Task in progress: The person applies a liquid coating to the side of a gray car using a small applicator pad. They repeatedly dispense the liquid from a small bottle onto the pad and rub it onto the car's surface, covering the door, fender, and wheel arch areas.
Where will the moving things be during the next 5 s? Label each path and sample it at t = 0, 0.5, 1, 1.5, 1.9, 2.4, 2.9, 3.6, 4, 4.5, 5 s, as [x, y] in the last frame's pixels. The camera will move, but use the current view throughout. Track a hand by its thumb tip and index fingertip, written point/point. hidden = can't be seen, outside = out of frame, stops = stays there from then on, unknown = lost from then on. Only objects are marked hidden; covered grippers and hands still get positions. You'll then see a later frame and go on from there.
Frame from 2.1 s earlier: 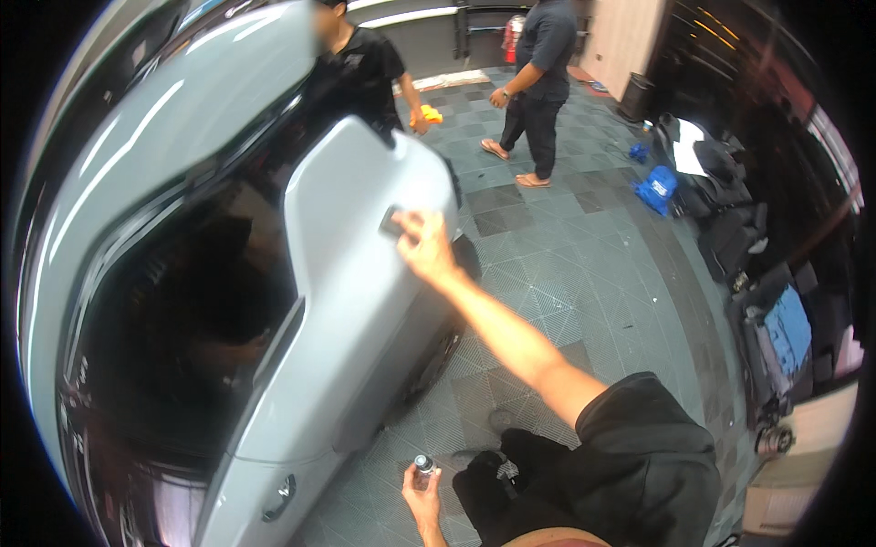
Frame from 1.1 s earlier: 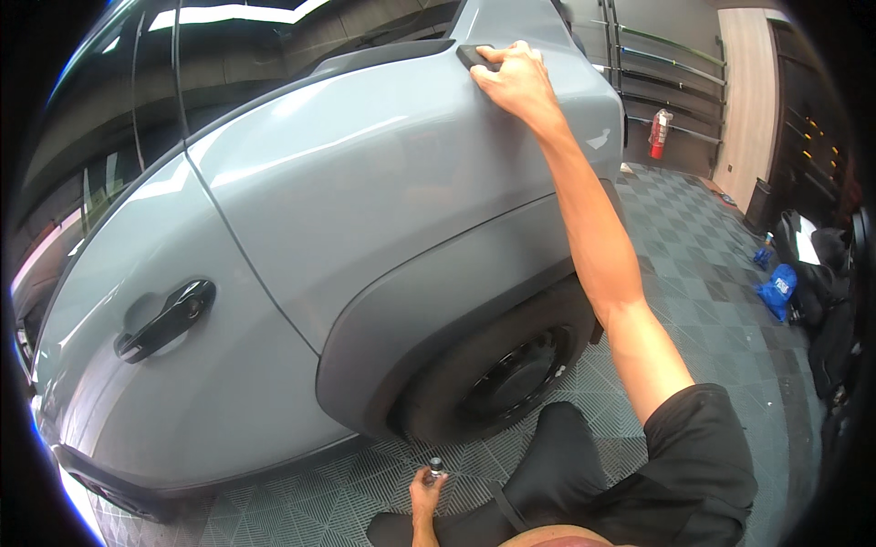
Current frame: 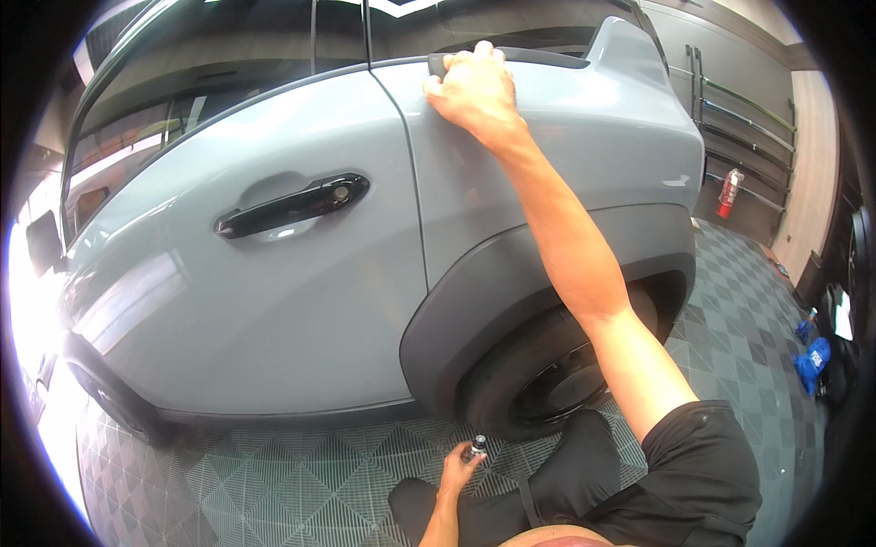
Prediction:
black applicator pad with white face: [439, 66] [381, 76] [532, 100] [639, 108] [677, 119] [692, 148] [592, 126] [427, 121] [440, 368] [452, 405] [468, 413]
small coating bottle: [475, 449] [478, 449] [470, 453] [466, 457] [470, 459] [480, 460] [483, 452] [441, 444] [364, 401] [437, 379] [416, 400]
left hand: [486, 455]/[472, 443] [489, 456]/[474, 443] [482, 460]/[467, 448] [476, 465]/[461, 453] [479, 467]/[466, 455] [490, 468]/[475, 456] [493, 460]/[478, 447] [457, 451]/[436, 436] [372, 417]/[350, 392] [411, 386]/[431, 357] [419, 415]/[411, 386]
right hand: [435, 85]/[452, 71] [382, 98]/[397, 77] [533, 119]/[533, 92] [643, 122]/[641, 104] [681, 130]/[678, 116] [688, 152]/[696, 141] [585, 140]/[600, 115] [425, 143]/[435, 118] [467, 353]/[431, 361] [475, 390]/[439, 404] [493, 400]/[460, 414]

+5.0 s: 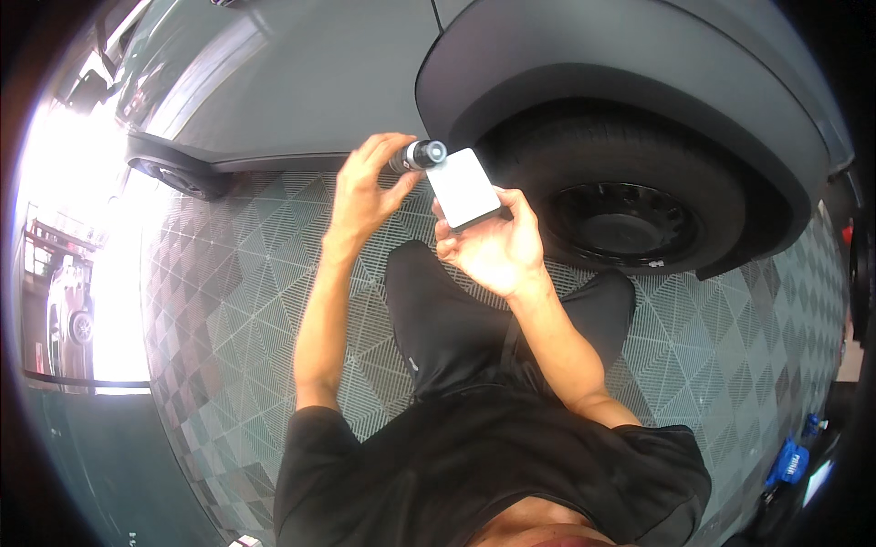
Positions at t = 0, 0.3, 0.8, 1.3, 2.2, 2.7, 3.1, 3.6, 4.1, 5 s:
black applicator pad with white face: [463, 189] [584, 160] hidden hidden outside hidden hidden hidden hidden outside
small coating bottle: [418, 156] [435, 198] [434, 225] [439, 229] [436, 237] [439, 231] [447, 229] [456, 231] [463, 232] [469, 239]
left hand: [418, 174]/[415, 139] [454, 212]/[442, 190] [449, 236]/[441, 219] [454, 239]/[444, 224] [448, 245]/[437, 230] [451, 240]/[442, 226] [460, 239]/[451, 224] [466, 241]/[457, 225] [473, 244]/[464, 227] [478, 248]/[468, 230]
right hand: [499, 187]/[453, 186] [627, 179]/[583, 147] unknown

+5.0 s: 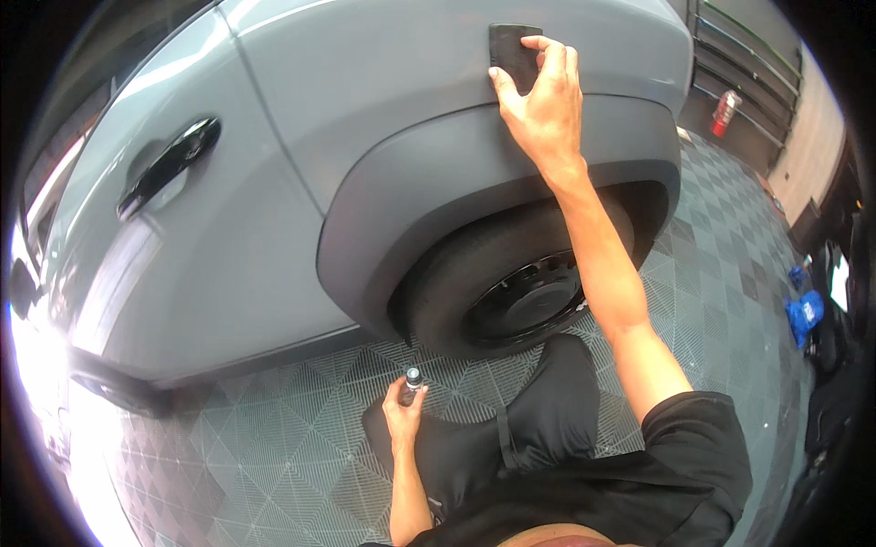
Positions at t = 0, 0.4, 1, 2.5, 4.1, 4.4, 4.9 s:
black applicator pad with white face: [515, 55] [349, 109] [329, 137] [543, 81] [670, 91] [670, 66] [558, 10]
small coating bottle: [411, 386] [404, 390] [399, 396] [392, 392] [399, 396] [399, 395] [406, 381]
right hand: [498, 72]/[530, 44] [347, 134]/[362, 92] [366, 144]/[325, 137] [566, 99]/[548, 84] [664, 98]/[673, 89] [663, 69]/[676, 68] [557, 40]/[567, 19]

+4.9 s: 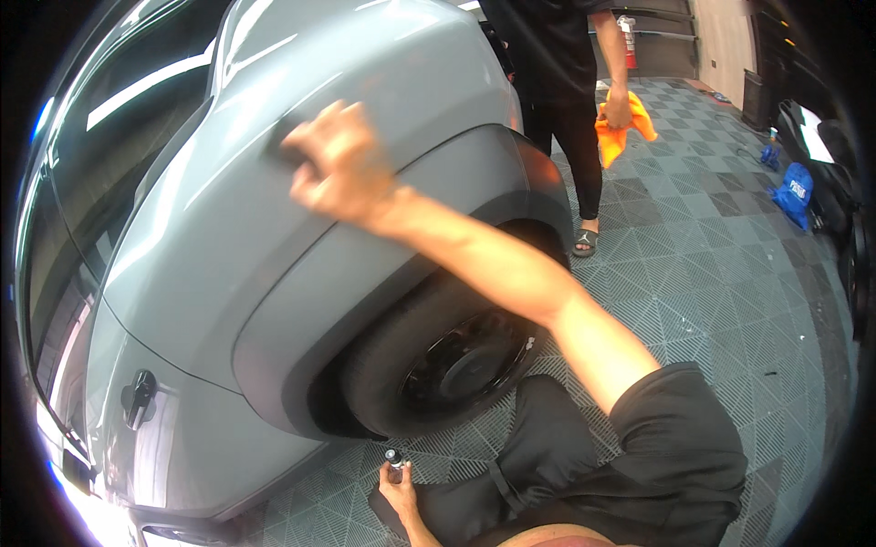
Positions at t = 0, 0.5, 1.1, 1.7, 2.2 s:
black applicator pad with white face: [287, 141] [447, 12] [144, 232] [126, 320] [208, 372]
small coating bottle: [394, 465] [394, 472] [394, 478] [393, 486] [374, 495]
left hand: [408, 464]/[393, 460] [407, 472]/[391, 468] [405, 478]/[391, 473] [403, 487]/[388, 480] [386, 496]/[367, 488]
right hand: [308, 167]/[298, 144] [436, 21]/[460, 5] [149, 249]/[143, 213] [127, 323]/[111, 302] [227, 376]/[191, 367]

